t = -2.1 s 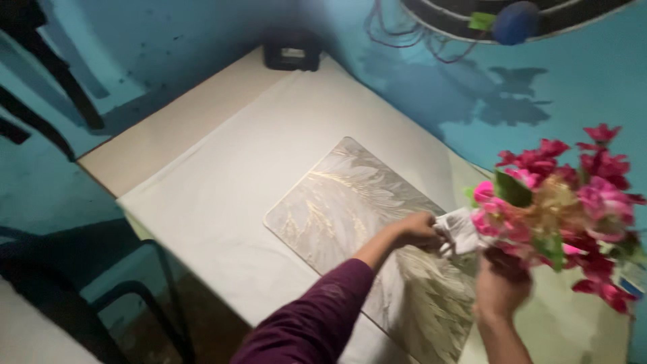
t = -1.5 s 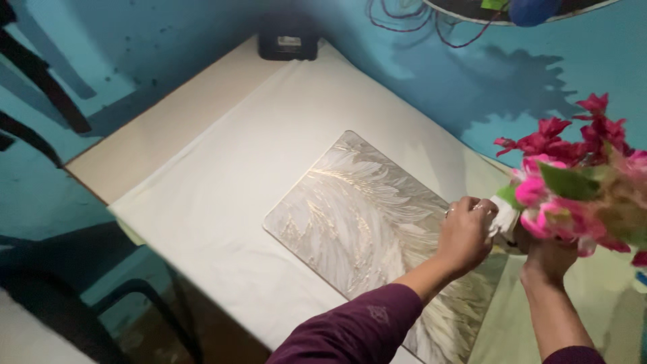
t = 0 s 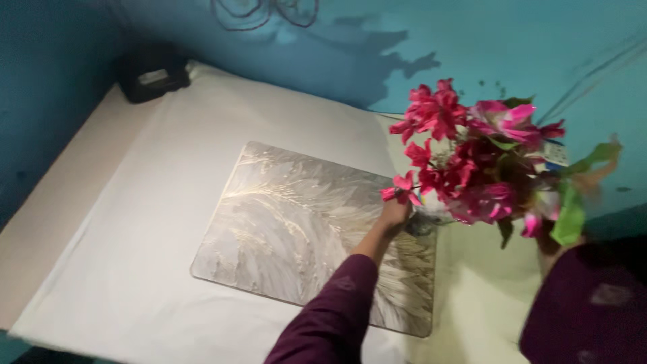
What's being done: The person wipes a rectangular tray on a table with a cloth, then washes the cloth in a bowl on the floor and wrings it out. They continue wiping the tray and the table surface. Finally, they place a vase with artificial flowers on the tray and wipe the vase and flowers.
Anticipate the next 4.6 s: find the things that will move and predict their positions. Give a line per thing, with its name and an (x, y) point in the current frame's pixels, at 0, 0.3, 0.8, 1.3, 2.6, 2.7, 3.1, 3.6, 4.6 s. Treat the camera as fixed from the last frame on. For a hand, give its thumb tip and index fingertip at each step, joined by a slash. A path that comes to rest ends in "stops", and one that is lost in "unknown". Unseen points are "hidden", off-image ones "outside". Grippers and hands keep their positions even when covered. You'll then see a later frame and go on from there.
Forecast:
vase with pink and red artificial flowers: (467, 180) (465, 194) (467, 198) (477, 176) (499, 111) (479, 129) (449, 164) (442, 172) (461, 170)
white cloth: hidden hidden hidden (392, 209) (382, 161) (366, 166) (337, 161) (353, 197) (403, 219)
left hand: (414, 198)/(412, 200) (418, 203)/(419, 188) (415, 199)/(416, 199) (384, 197)/(399, 206) (386, 162)/(381, 152) (370, 171)/(362, 157) (351, 172)/(332, 158) (361, 204)/(363, 205) (359, 206)/(385, 207)
right hand: (496, 191)/(493, 177) (513, 193)/(510, 179) (515, 190)/(511, 178) (522, 165)/(517, 152) (454, 156)/(455, 143) (456, 158)/(457, 145) (480, 147)/(476, 134) (453, 170)/(447, 158) (452, 235)/(451, 205)

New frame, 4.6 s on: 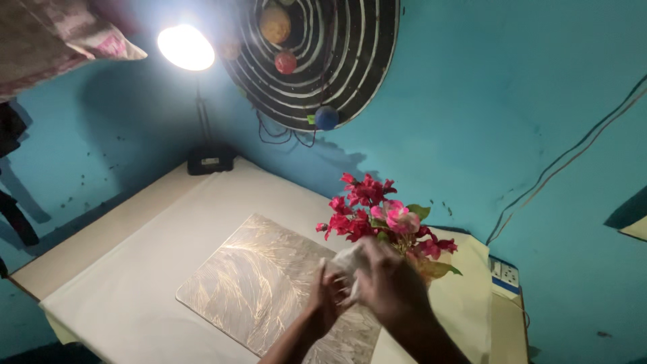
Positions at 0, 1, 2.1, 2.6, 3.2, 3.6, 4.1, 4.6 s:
white cloth: (346, 268) (355, 226) (316, 219) (382, 180) (407, 196) (439, 211) (448, 224) (493, 259)
left hand: (322, 259)/(350, 268) (335, 217)/(375, 227) (302, 202)/(340, 205) (350, 147)/(383, 166) (389, 236)/(382, 186) (387, 236)/(388, 232) (382, 275)/(402, 200) (417, 264)/(412, 254)
right hand: (358, 270)/(362, 250) (364, 244)/(360, 223) (332, 219)/(325, 208) (386, 186)/(389, 184) (435, 202)/(424, 187) (453, 212)/(442, 206) (476, 236)/(464, 219) (493, 272)/(507, 265)

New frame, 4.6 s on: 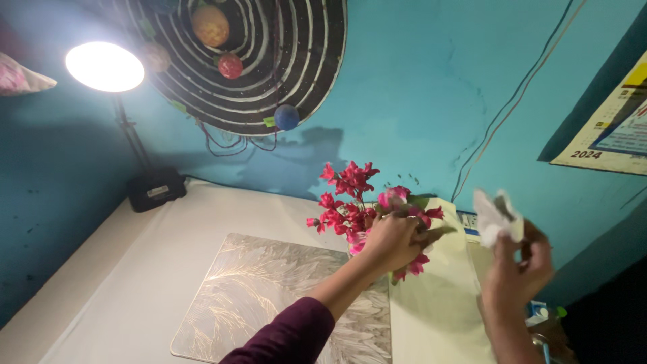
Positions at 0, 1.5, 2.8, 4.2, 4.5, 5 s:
vase with pink and red artificial flowers: (369, 224) (369, 224) (377, 233) (372, 240) (378, 238) (378, 238)
white cloth: (496, 218) (432, 264) (393, 305) (376, 329) (356, 297) (343, 264)
left hand: (424, 243)/(414, 235) (399, 193)/(422, 217) (377, 265)/(366, 244) (360, 285)/(352, 249) (352, 285)/(349, 303) (346, 255)/(347, 256)
right hand: (501, 230)/(509, 220) (448, 281)/(438, 267) (394, 279)/(389, 265) (376, 305)/(377, 298) (365, 293)/(362, 282) (375, 309)/(374, 303)

